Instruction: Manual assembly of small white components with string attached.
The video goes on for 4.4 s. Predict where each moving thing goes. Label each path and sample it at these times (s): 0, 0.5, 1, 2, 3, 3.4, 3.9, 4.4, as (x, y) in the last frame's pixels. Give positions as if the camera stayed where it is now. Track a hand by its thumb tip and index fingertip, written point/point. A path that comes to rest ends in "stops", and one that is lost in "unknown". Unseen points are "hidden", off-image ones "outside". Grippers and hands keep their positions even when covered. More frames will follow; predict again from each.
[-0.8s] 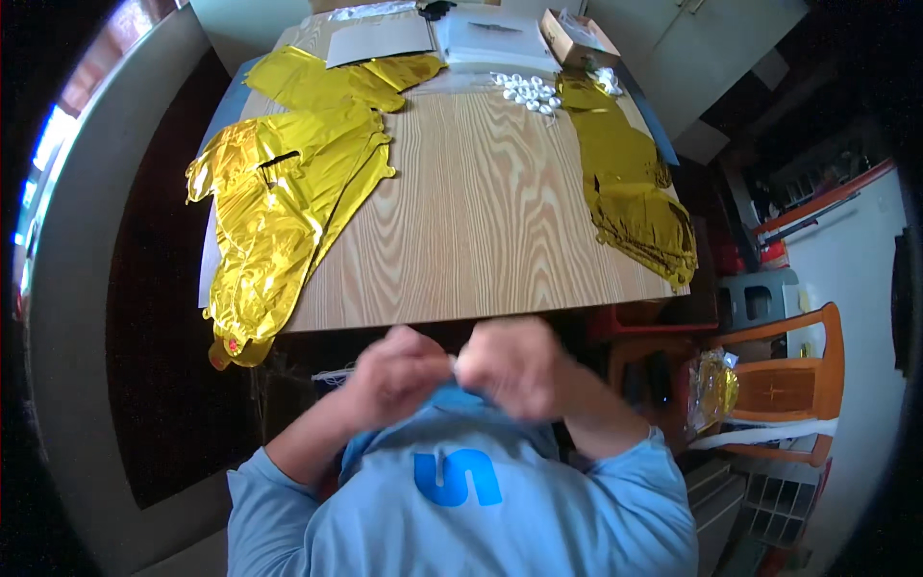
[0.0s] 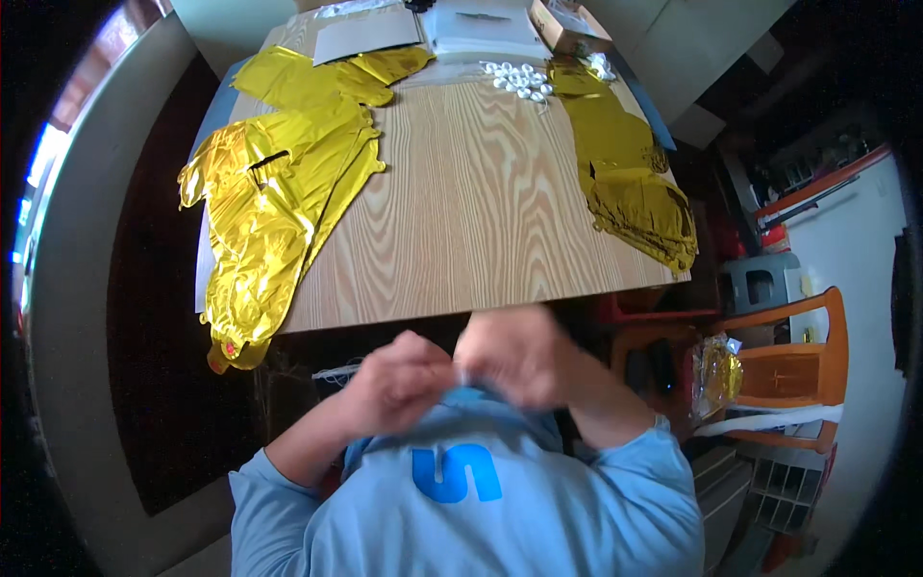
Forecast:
small white ribbon coil: (461, 375) (445, 336) (424, 320) (431, 343) (441, 331) (468, 345) (550, 153) hidden
left hand: (433, 370)/(454, 363) (435, 371)/(453, 364) (419, 348)/(434, 340) (433, 359)/(445, 351) (440, 344)/(447, 342) (461, 351)/(470, 349) (421, 268)/(444, 244) (369, 290)/(383, 275)
right hand: (459, 372)/(462, 370) (452, 392)/(454, 386) (452, 383)/(456, 376) (450, 353)/(458, 346) (445, 360)/(451, 371) (485, 357)/(472, 331) (547, 154)/(549, 158) (553, 103)/(556, 110)

